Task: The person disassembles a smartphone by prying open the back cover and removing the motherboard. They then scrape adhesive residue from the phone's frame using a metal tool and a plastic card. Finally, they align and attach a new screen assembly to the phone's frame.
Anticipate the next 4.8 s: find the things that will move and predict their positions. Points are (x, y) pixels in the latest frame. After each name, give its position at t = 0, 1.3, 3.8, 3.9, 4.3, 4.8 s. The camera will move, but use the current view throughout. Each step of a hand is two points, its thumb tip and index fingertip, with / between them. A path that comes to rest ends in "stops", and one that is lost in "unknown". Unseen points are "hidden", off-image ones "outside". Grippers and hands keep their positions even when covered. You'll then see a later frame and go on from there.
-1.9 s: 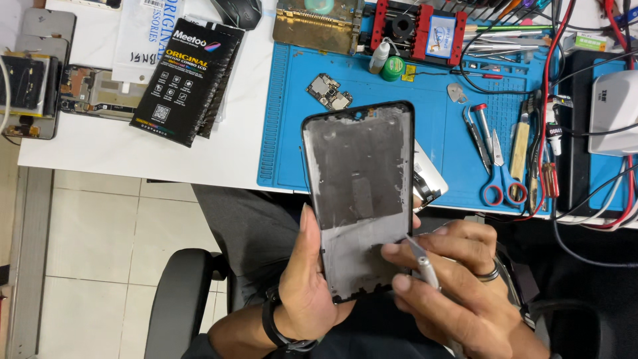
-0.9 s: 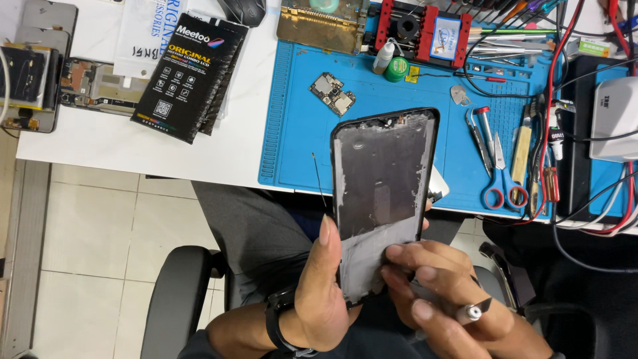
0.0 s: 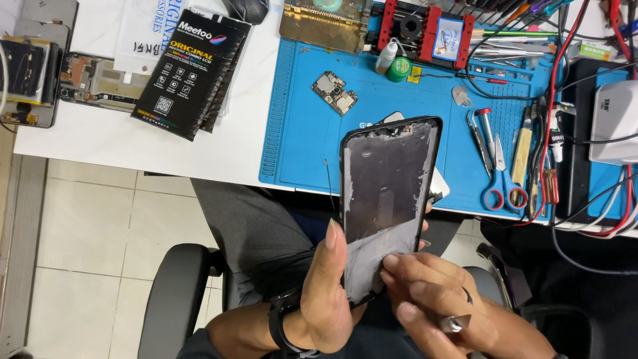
black phone frame with gray interior: (387, 206) (356, 194) (332, 233) (312, 185) (315, 175) (299, 172)
replacement screen assembly with flex cable: (439, 184) (439, 184) (440, 147) (474, 144) (542, 213) (533, 258)
metal scraping knife: (444, 319) (516, 307) hidden hidden hidden hidden
left hand: (326, 231)/(411, 228) (378, 255)/(402, 210) (294, 288)/(298, 218) (257, 198)/(345, 163) (264, 195)/(340, 157) (253, 197)/(329, 153)
right hand: (399, 286)/(412, 313) (446, 301)/(474, 301) (482, 156)/(451, 132) (510, 167)/(480, 126) (592, 164)/(557, 132) (593, 227)/(569, 163)

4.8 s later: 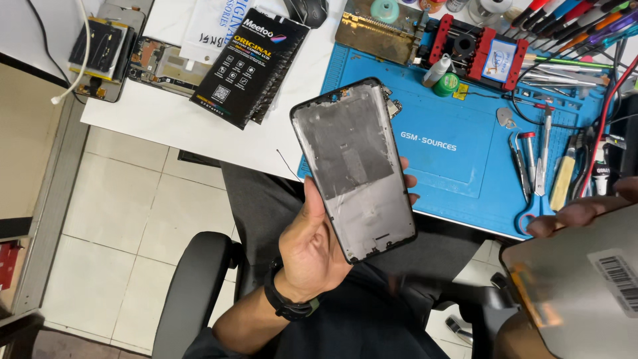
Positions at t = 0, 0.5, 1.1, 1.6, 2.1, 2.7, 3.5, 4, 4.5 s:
black phone frame with gray interior: (354, 170) (333, 168) (329, 170) (367, 190) (388, 199) (406, 191) (411, 178) (463, 237) (502, 260)
replacement screen assembly with flex cable: (583, 282) (562, 244) (553, 275) (581, 274) (496, 202) (505, 176) (434, 177) (483, 248) (562, 290)
left hand: (310, 187)/(383, 156) (295, 190)/(353, 145) (299, 207)/(342, 148) (365, 262)/(365, 176) (403, 273)/(381, 162) (424, 241)/(401, 149) (435, 181)/(445, 145) (491, 225)/(472, 217) (406, 215)/(406, 125)
right hand: outside/(622, 195) (556, 295)/(581, 196) (485, 316)/(553, 224) (511, 323)/(570, 217) (458, 287)/(518, 194) (491, 250)/(517, 159) (451, 290)/(513, 148) (471, 290)/(471, 290) (470, 291)/(591, 264)

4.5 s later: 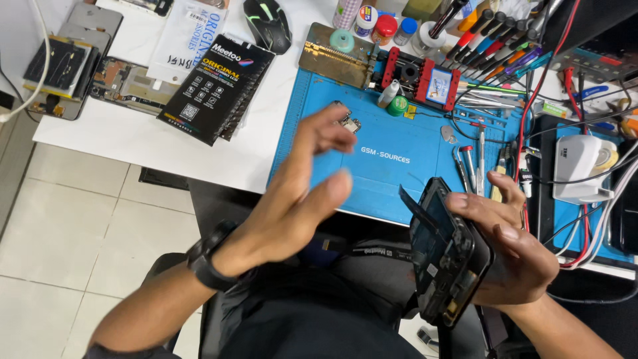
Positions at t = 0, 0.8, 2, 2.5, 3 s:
black phone frame with gray interior: (441, 249) (377, 278) (388, 289) (499, 299) (476, 289)
replacement screen assembly with flex cable: (477, 261) (415, 277) (429, 295) (523, 297) (500, 291)
left hand: (355, 210)/(355, 138) (372, 352)/(381, 237) (361, 355)/(381, 255) outside outside/(440, 344)
right hand: (420, 281)/(502, 243) (398, 318)/(417, 250) (426, 328)/(443, 274) unknown

